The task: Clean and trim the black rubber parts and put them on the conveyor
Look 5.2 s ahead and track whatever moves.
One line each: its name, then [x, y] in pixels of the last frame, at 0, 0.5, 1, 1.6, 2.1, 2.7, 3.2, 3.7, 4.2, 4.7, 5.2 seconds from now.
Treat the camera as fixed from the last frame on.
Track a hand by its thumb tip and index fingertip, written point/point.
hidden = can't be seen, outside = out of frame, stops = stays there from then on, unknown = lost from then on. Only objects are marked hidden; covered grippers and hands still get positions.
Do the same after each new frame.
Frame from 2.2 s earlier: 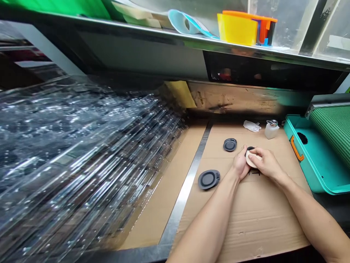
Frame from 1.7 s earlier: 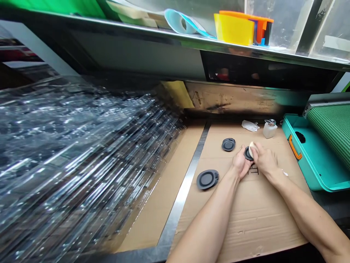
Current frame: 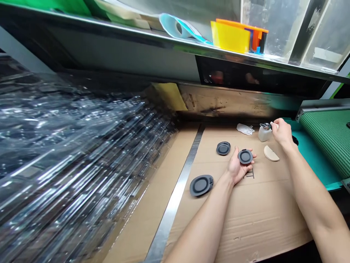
black oval rubber part: [245, 156] [245, 158] [250, 158] [254, 162] [255, 164] [256, 164] [256, 166] [243, 159] [243, 158] [252, 164] [253, 166]
thin stick-like hand tool: [271, 124] [267, 125] [256, 151] [257, 158] hidden hidden hidden [260, 157] [257, 160] stops
left hand: [237, 146]/[251, 150] [241, 149]/[249, 149] [244, 147]/[256, 155] [251, 152]/[257, 170] [253, 155]/[257, 172] [254, 155]/[258, 171] [253, 156]/[258, 171] [239, 153]/[250, 155] [238, 152]/[250, 154] [247, 151]/[258, 163] [250, 153]/[257, 167]
right hand: [273, 125]/[272, 126] [271, 124]/[270, 126] [254, 153]/[253, 154] [255, 158]/[255, 160] [256, 160]/[257, 164] [258, 160]/[257, 164] [257, 160]/[256, 163] [261, 159]/[259, 160] [261, 160]/[259, 162] [255, 158]/[254, 159] [254, 160]/[253, 162]

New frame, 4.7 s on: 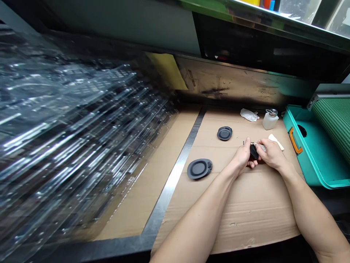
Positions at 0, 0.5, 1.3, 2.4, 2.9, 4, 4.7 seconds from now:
black oval rubber part: [254, 152] [256, 154] [255, 155] [248, 147] [246, 142] [243, 143] [242, 142]
cream half-round sponge: [276, 142] [276, 142] [276, 142] [273, 140] [256, 136] [270, 137] [266, 141]
thin stick-like hand tool: [260, 148] [260, 149] [258, 149] [267, 160] stops
left hand: [250, 138]/[260, 152] [252, 140]/[260, 156] [252, 141]/[260, 157] [242, 137]/[255, 143] [243, 137]/[251, 136] [236, 135]/[245, 134] [237, 131]/[249, 135]
right hand: [258, 146]/[256, 147] [257, 148]/[256, 150] [258, 149]/[258, 154] [270, 143]/[272, 137] [248, 147]/[247, 141] [265, 140]/[264, 138] [262, 144]/[265, 141]

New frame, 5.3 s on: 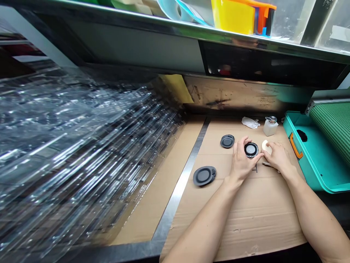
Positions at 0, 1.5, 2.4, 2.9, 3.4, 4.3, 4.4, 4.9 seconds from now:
black oval rubber part: [251, 150] [228, 141] [230, 140] [226, 139] [221, 137] stops
black oval rubber part: outside outside outside [338, 124] [316, 125] [250, 147] stops
cream half-round sponge: [266, 146] [265, 148] [266, 148] [267, 148] [260, 150] [247, 154] [255, 140] [256, 140]
left hand: [262, 154]/[249, 137] [234, 143]/[225, 134] [230, 146]/[234, 135] [306, 120]/[302, 112] [320, 123]/[312, 122] [246, 142]/[253, 142] [247, 143]/[254, 142] [245, 143]/[251, 142]

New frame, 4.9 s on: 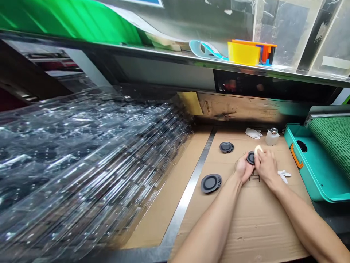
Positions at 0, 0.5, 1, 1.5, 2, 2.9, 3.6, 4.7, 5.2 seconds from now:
cream half-round sponge: [258, 151] [267, 153] [273, 157] [255, 166] [261, 160] [252, 157] [271, 154] stops
thin stick-like hand tool: [271, 175] [271, 175] [271, 175] [271, 175] [271, 175] [271, 175] [271, 175] [271, 150] [276, 131]
right hand: [253, 162]/[253, 158] [266, 156]/[270, 145] [269, 160]/[272, 151] [256, 164]/[254, 163] [260, 161]/[258, 157] [253, 159]/[259, 150] [271, 154]/[275, 149] [271, 151]/[268, 151] [278, 131]/[277, 132]

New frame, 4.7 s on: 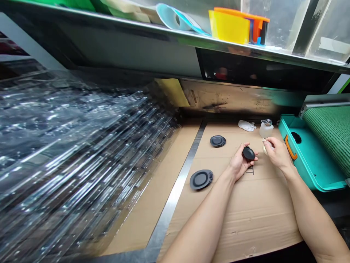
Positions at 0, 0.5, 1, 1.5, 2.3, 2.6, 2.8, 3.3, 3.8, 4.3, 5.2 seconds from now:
black oval rubber part: [248, 153] [250, 154] [249, 152] [249, 153] [253, 160] [254, 161] [255, 162] [256, 163] [256, 162] [248, 157] [250, 156]
thin stick-like hand tool: [266, 141] [272, 122] [271, 121] [257, 148] [258, 156] [258, 156] [259, 158] [258, 156] [261, 153] [263, 150] [259, 153]
left hand: [243, 143]/[250, 145] [244, 141]/[252, 146] [242, 140]/[251, 145] [242, 142]/[251, 148] [250, 148]/[257, 164] [252, 150]/[258, 165] [254, 151]/[258, 168] [255, 151]/[258, 170] [254, 151]/[258, 168] [244, 148]/[255, 155] [246, 148]/[256, 154]
right hand: [266, 142]/[263, 143] [273, 121]/[272, 123] [272, 120]/[272, 121] [253, 148]/[251, 149] [256, 155]/[256, 158] [257, 155]/[256, 158] [259, 158]/[259, 162] [259, 158]/[259, 161] [258, 157]/[258, 161] [262, 150]/[259, 153] [255, 152]/[254, 153]

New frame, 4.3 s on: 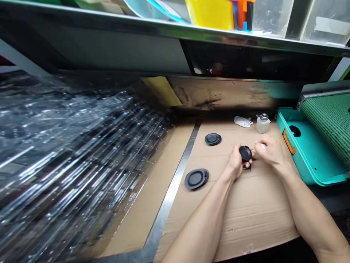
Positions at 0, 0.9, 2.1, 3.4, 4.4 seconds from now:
black oval rubber part: [245, 153] [247, 152] [252, 157] [242, 152] [244, 147]
left hand: [240, 144]/[252, 151] [243, 144]/[253, 150] [248, 145]/[256, 157] [238, 144]/[251, 142] [251, 150]/[240, 136]
right hand: [258, 145]/[257, 148] [252, 147]/[251, 149] [254, 150]/[254, 153] [255, 151]/[257, 155] [252, 155]/[253, 157]

